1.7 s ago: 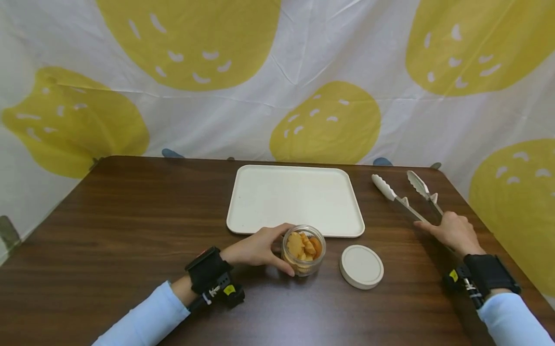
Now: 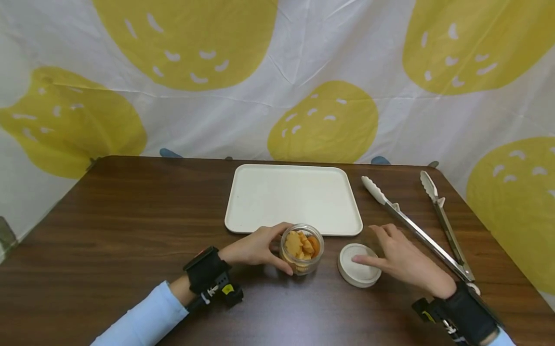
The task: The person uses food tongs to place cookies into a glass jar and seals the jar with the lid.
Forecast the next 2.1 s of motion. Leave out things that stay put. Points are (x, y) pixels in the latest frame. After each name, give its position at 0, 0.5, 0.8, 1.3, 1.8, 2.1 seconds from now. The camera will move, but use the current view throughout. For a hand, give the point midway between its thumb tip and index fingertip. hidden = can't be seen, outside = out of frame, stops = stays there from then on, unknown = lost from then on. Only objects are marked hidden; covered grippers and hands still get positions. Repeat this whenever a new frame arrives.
round white jar lid: (359, 264) (352, 262) (344, 239) (310, 239) (300, 240) hidden
right hand: (353, 237) (338, 254) (330, 233) (297, 231) (286, 235) unknown

